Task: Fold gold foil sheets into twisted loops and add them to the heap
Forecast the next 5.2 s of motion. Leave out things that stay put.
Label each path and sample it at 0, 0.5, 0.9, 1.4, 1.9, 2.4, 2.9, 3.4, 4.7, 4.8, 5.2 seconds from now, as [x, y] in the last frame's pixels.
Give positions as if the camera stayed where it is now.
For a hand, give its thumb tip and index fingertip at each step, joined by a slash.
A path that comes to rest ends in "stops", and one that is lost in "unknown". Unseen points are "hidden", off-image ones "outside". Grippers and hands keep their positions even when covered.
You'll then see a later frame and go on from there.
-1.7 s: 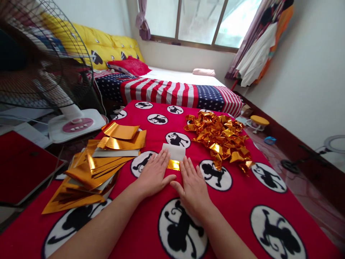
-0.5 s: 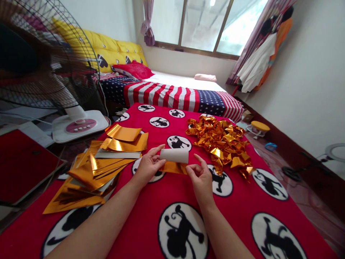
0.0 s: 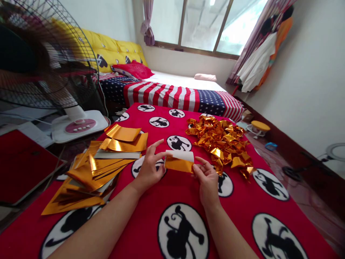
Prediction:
gold foil sheet with white back: [179, 162] [181, 169] [178, 172] stops
left hand: [164, 163]/[172, 155] [178, 164]/[177, 163] [176, 166]/[173, 154] [175, 169]/[176, 161] [175, 166]/[176, 166] [175, 166]/[174, 166] [175, 166]/[172, 165] [176, 166]/[173, 162] [174, 164]/[171, 158] [174, 164]/[170, 159] [173, 164]/[170, 163]
right hand: [195, 165]/[196, 158] [202, 164]/[199, 156] [192, 166]/[194, 163] [185, 170]/[186, 164] [185, 170]/[184, 167] [189, 168]/[189, 168] [190, 167]/[193, 169] [190, 167]/[193, 162] [191, 167]/[193, 166] stops

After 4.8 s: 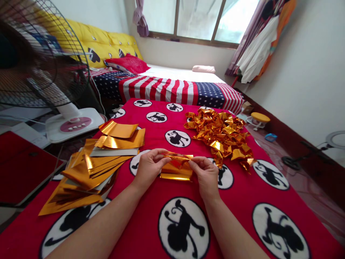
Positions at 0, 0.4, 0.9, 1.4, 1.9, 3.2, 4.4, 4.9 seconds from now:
gold foil sheet with white back: [177, 166] [177, 166] [176, 168] [176, 171] stops
left hand: [173, 159]/[169, 153] [172, 158]/[169, 158] [171, 159]/[168, 160] [172, 160]/[168, 161] [176, 163]/[176, 164] stops
right hand: [190, 161]/[192, 160] [190, 161]/[192, 161] [190, 161]/[192, 161] [189, 162]/[191, 164] [188, 164]/[190, 165] [186, 166]/[186, 170] [185, 167]/[185, 168] [187, 164]/[186, 167]

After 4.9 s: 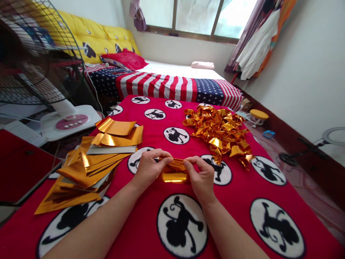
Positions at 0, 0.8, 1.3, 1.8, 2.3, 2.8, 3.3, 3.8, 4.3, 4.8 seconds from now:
left hand: [173, 158]/[173, 160] [177, 164]/[175, 161] [174, 166]/[174, 167] [174, 167]/[173, 167] [171, 162]/[170, 163] [174, 166]/[176, 159] [170, 166]/[175, 154] [168, 166]/[174, 149] [171, 166]/[176, 150] [174, 160]/[173, 160]
right hand: [186, 161]/[185, 164] [186, 161]/[185, 164] [179, 168]/[180, 162] [182, 168]/[181, 161] [187, 162]/[190, 153] [178, 165]/[182, 156] [179, 165]/[186, 159] [182, 164]/[189, 158] [179, 166]/[186, 159] [182, 162]/[185, 160]

